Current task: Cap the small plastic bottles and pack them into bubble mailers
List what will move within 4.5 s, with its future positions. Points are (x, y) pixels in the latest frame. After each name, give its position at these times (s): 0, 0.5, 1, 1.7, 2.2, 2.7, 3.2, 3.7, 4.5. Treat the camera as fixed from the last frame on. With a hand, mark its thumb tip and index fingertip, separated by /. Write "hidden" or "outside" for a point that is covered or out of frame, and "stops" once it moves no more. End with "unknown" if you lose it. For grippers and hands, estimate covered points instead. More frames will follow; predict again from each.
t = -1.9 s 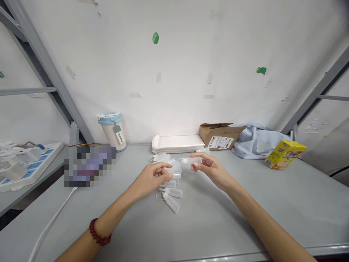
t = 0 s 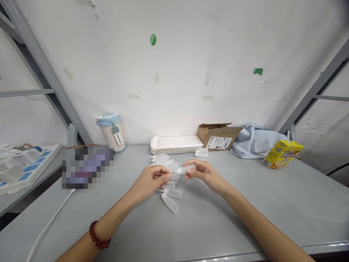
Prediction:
small translucent plastic bottle: (186, 169) (186, 172) (185, 173) (186, 170) (184, 173) (185, 174) (184, 174) (185, 172) (178, 181)
left hand: (172, 175)/(171, 179) (174, 178)/(173, 183) (174, 180)/(173, 185) (174, 177)/(174, 179) (173, 176)/(171, 185) (173, 177)/(171, 186) (174, 177)/(174, 183) (171, 173)/(172, 179) (167, 184)/(166, 192)
right hand: (189, 170)/(183, 167) (186, 174)/(182, 170) (184, 175)/(181, 172) (185, 173)/(182, 168) (184, 177)/(178, 172) (184, 178)/(178, 172) (184, 175)/(179, 173) (185, 173)/(179, 169) (177, 183)/(172, 180)

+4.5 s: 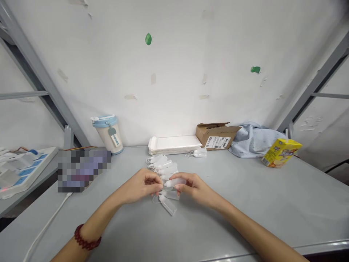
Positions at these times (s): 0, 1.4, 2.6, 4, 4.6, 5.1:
small translucent plastic bottle: (200, 151) (200, 153) (199, 154) (180, 171) (179, 173) (178, 175)
left hand: (164, 186)/(163, 194) (158, 177)/(150, 186) (161, 171)/(154, 181) (166, 170)/(169, 178) (170, 174)/(169, 186) (165, 177)/(164, 184)
right hand: (175, 185)/(169, 182) (199, 156)/(196, 155) (199, 154)/(197, 151) (184, 169)/(179, 168) (182, 173)/(177, 172) (181, 175)/(176, 172)

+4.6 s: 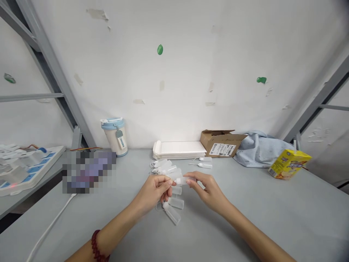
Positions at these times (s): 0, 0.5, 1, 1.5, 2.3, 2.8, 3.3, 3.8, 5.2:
small translucent plastic bottle: (185, 180) (184, 182) (176, 194) (173, 198) (174, 198) (175, 204) stops
small translucent plastic bottle: (205, 165) (205, 165) (205, 165) (205, 166) (205, 166) (203, 168) (198, 164) (191, 171) (184, 179)
left hand: (176, 181)/(174, 193) (171, 183)/(170, 191) (164, 195)/(162, 203) (161, 196)/(155, 204) (164, 194)/(159, 201) (165, 188)/(155, 198) (165, 173)/(160, 183) (170, 175)/(170, 174) (171, 183)/(174, 187)
right hand: (188, 180)/(182, 179) (187, 182)/(181, 178) (180, 200)/(177, 196) (195, 171)/(196, 176) (207, 170)/(204, 167) (205, 170)/(202, 168) (203, 164)/(201, 164) (198, 168)/(194, 172) (190, 175)/(187, 179)

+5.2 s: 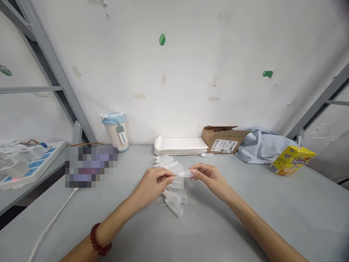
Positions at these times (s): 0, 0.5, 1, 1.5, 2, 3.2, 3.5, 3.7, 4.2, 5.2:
left hand: (174, 177)/(176, 182) (174, 178)/(177, 183) (173, 180)/(175, 187) (171, 183)/(172, 190) (172, 182)/(175, 183) (171, 182)/(174, 188) (176, 179)/(178, 178) (177, 176)/(178, 180) (175, 176)/(175, 182) (172, 172)/(169, 178)

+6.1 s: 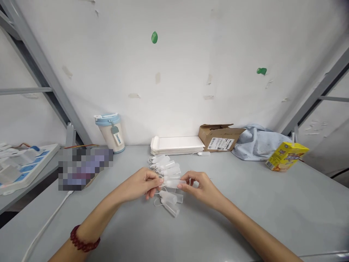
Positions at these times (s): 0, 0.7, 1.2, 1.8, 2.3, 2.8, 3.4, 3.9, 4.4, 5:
small translucent plastic bottle: (174, 183) (172, 188) (175, 195) stops
small translucent plastic bottle: (204, 154) (204, 154) (204, 154) (204, 154) (199, 161) (185, 174) (184, 179) (185, 179) (185, 180) (184, 182)
left hand: (165, 180)/(154, 195) (164, 182)/(154, 195) (162, 172)/(153, 186) (161, 172)/(154, 185) (162, 170)/(156, 184) (169, 176)/(172, 176) (173, 176)/(171, 187) (173, 175)/(169, 188) (174, 177)/(171, 188) (175, 181)/(174, 188)
right hand: (179, 185)/(180, 187) (178, 191)/(180, 188) (190, 169)/(190, 175) (206, 160)/(201, 152) (197, 161)/(194, 161) (189, 168)/(191, 182) (185, 173)/(185, 182) (186, 173)/(185, 183) (185, 174)/(183, 183) (183, 175)/(182, 184)

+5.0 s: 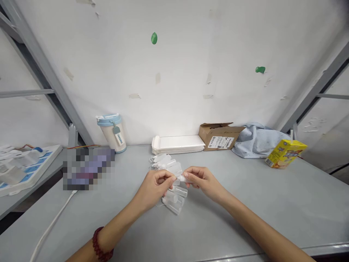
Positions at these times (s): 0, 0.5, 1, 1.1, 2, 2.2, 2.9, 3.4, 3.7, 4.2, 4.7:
small translucent plastic bottle: (186, 179) (186, 180) (188, 178) (187, 178) (176, 183) (173, 187) stops
flat white mailer with open flap: (178, 143) (178, 143) (178, 143) (178, 143) (178, 143) (178, 143) (178, 143) (178, 143) (176, 143) (174, 146) (178, 150)
left hand: (177, 178)/(176, 186) (177, 179)/(177, 186) (183, 186)/(185, 189) (181, 181)/(181, 183) (165, 180)/(164, 188) (162, 184)/(158, 193) (157, 160)/(153, 170) (155, 159)/(153, 168) (155, 159)/(153, 169) (150, 152)/(152, 161) (153, 160)/(156, 160)
right hand: (185, 173)/(183, 181) (184, 173)/(182, 181) (186, 171)/(184, 182) (186, 171)/(184, 181) (187, 169)/(186, 178) (190, 165)/(190, 173) (193, 153)/(190, 154) (188, 146)/(186, 147) (189, 145)/(187, 148) (194, 150)/(190, 153) (195, 159)/(192, 160)

